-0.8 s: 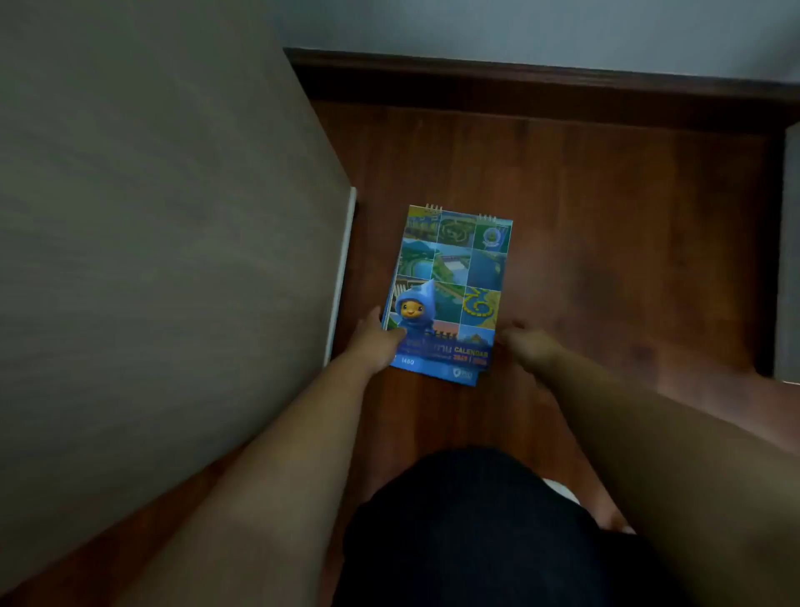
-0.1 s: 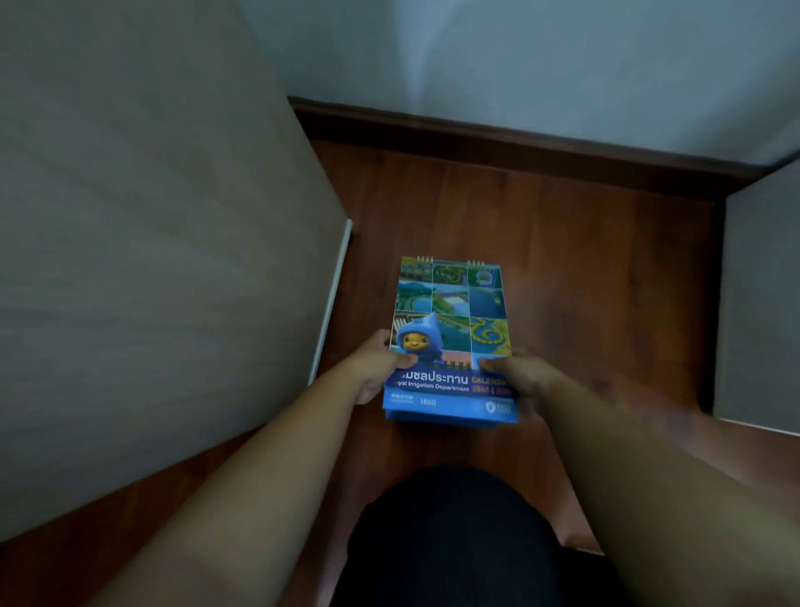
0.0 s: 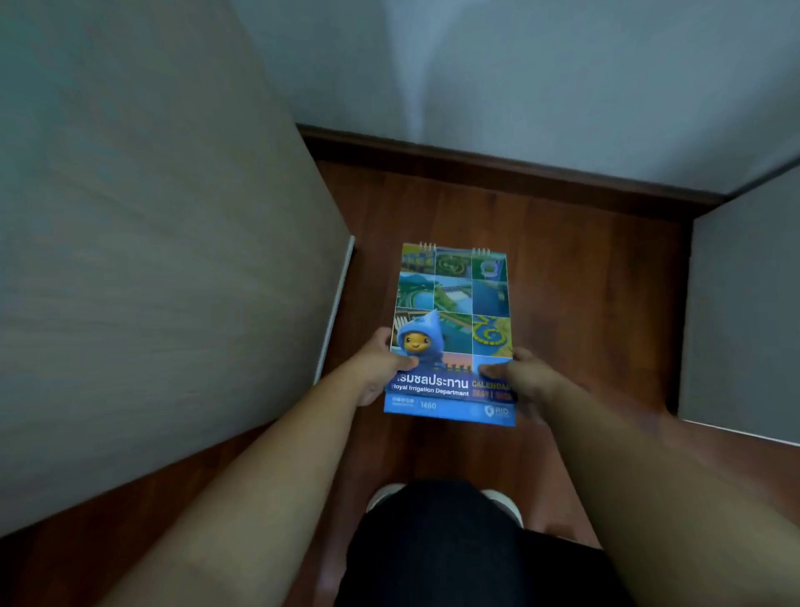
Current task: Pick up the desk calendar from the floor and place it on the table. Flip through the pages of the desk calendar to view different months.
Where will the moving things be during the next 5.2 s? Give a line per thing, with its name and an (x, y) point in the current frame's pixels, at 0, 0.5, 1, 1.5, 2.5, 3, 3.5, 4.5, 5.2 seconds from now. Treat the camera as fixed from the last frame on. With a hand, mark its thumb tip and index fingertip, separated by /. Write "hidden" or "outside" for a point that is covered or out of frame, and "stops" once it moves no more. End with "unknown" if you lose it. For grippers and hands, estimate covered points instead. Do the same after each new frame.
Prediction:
blue spiral-bound desk calendar: (451, 334) (583, 312) hidden hidden hidden hidden hidden hidden hidden
left hand: (419, 368)/(403, 340) (477, 590)/(381, 289) unknown
right hand: (477, 374)/(484, 362) (750, 427)/(716, 336) unknown

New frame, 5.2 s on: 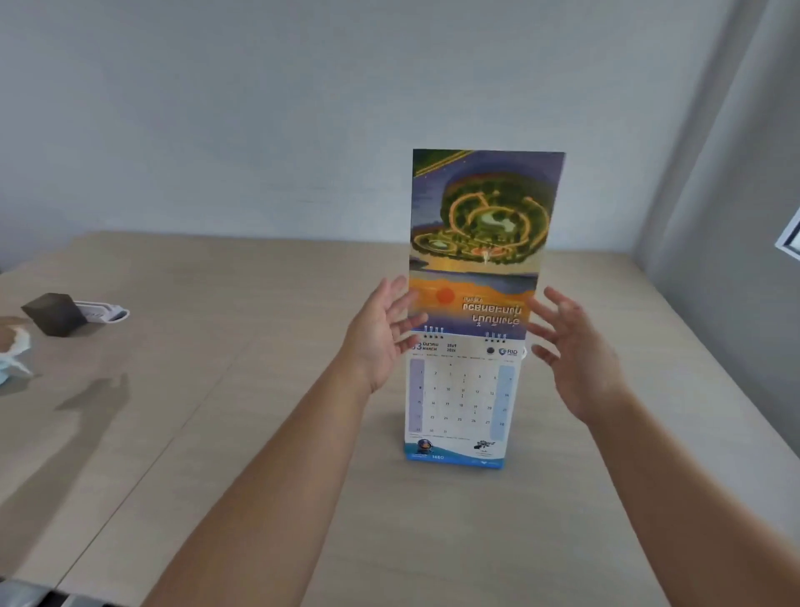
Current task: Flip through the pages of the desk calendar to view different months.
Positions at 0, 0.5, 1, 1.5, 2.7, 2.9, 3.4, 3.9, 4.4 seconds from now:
blue spiral-bound desk calendar: (461, 395) (459, 403) (475, 422) (486, 426) (469, 408) (470, 412) (472, 415) (474, 415) (469, 409)
left hand: (389, 283)/(409, 282) (420, 395)/(423, 379) (425, 399)/(419, 402) (444, 406)/(449, 401) (440, 405)/(430, 373) (442, 410)/(430, 377) (411, 363)/(411, 336) (427, 273)/(412, 279) (430, 342)/(420, 361)
right hand: (560, 309)/(544, 293) (493, 411)/(500, 382) (500, 401)/(510, 382) (535, 413)/(523, 402) (508, 405)/(501, 375) (508, 409)/(505, 376) (549, 351)/(539, 344) (553, 283)/(576, 296) (524, 321)/(530, 312)

